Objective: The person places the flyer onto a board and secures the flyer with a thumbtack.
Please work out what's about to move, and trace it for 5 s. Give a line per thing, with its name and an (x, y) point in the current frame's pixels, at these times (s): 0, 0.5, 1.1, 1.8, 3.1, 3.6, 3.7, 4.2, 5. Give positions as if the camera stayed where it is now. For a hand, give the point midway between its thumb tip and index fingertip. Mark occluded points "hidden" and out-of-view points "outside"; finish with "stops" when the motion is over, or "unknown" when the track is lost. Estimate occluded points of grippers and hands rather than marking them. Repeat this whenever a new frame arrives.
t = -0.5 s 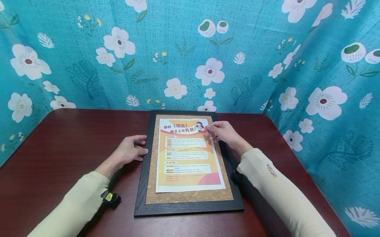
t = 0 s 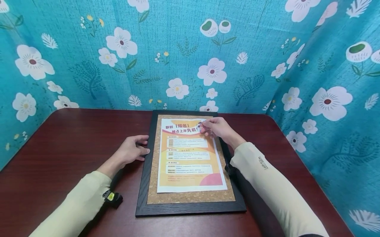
small thumbtack: (201, 122) (196, 120) (191, 120) (186, 118) stops
right hand: (205, 124) (201, 122) (195, 121) (189, 120) (190, 121) stops

